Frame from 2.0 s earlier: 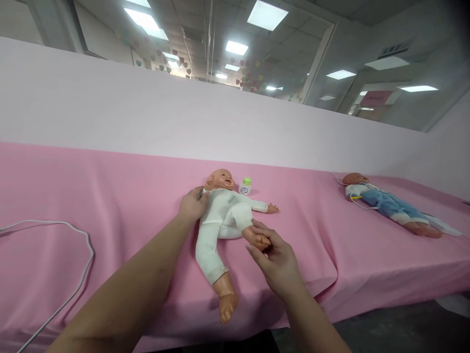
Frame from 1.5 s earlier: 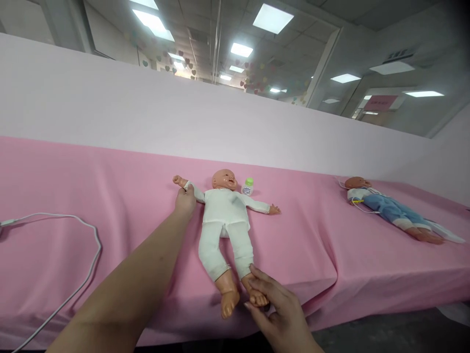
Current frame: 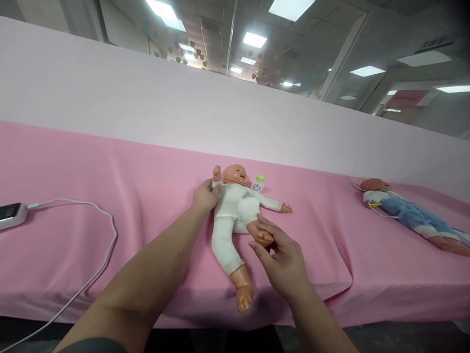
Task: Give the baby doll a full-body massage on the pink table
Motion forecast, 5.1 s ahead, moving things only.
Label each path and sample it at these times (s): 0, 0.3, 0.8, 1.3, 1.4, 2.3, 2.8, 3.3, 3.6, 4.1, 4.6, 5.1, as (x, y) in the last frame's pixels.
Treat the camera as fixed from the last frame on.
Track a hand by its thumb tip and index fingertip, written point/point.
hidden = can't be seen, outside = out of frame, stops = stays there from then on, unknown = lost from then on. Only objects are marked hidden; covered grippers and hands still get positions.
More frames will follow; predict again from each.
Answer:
left hand: (219, 185)/(217, 185) (206, 180)/(205, 182) (205, 182)/(204, 182) (227, 192)/(223, 181) (229, 195)/(229, 185) (204, 183)/(201, 184) (206, 182)/(204, 183) (227, 196)/(231, 184) (227, 196)/(231, 185) (211, 184)/(210, 186) (210, 184)/(208, 185) (225, 196)/(231, 187)
right hand: (254, 242)/(255, 224) (262, 277)/(263, 251) (258, 298)/(258, 272) (257, 243)/(261, 224) (249, 231)/(251, 214) (264, 283)/(266, 261) (263, 287)/(263, 265) (255, 228)/(258, 213) (249, 222)/(252, 208) (266, 261)/(268, 243) (262, 286)/(260, 268) (257, 236)/(259, 221)

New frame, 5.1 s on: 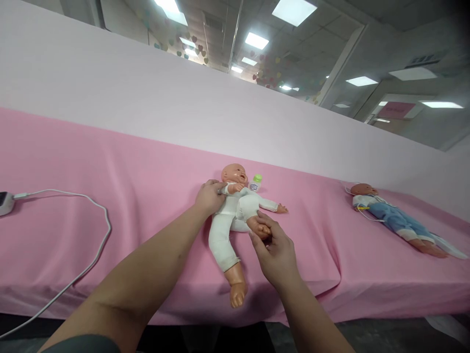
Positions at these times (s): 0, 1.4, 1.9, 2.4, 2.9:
left hand: (222, 194)/(229, 185) (200, 184)/(200, 184) (218, 190)/(221, 183) (218, 192)/(221, 185) (192, 182)/(183, 176)
right hand: (254, 233)/(256, 220) (258, 289)/(257, 269) (260, 249)/(261, 233) (251, 225)/(253, 213) (267, 285)/(263, 265)

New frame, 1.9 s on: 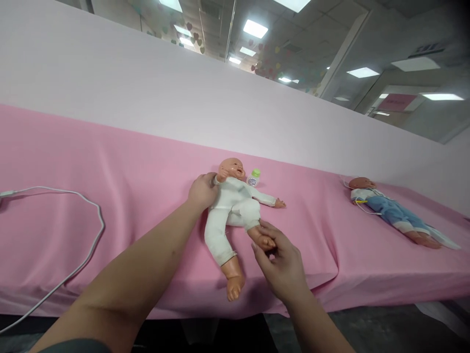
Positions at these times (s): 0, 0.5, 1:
left hand: (215, 186)/(218, 179) (215, 187)/(218, 180) (188, 177)/(179, 172)
right hand: (257, 245)/(259, 229) (249, 221)/(251, 208) (265, 280)/(261, 261)

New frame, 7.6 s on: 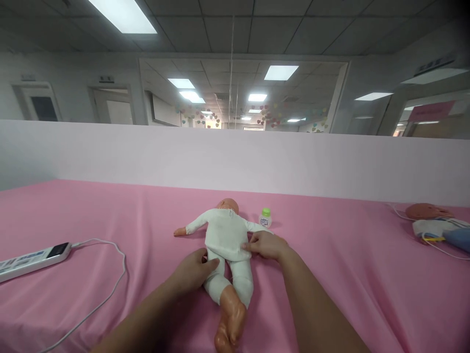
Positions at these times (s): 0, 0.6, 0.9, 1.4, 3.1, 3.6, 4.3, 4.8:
left hand: (218, 258)/(215, 263) (222, 236)/(216, 235) (217, 244)/(219, 235) (223, 253)/(220, 264) (219, 242)/(225, 238) (220, 247)/(224, 231) (218, 251)/(228, 226) (217, 251)/(231, 225)
right hand: (241, 248)/(251, 249) (240, 243)/(241, 245) (236, 248)/(239, 253) (230, 258)/(239, 267) (232, 242)/(234, 249) (233, 246)/(229, 234) (232, 249)/(229, 228) (232, 252)/(226, 222)

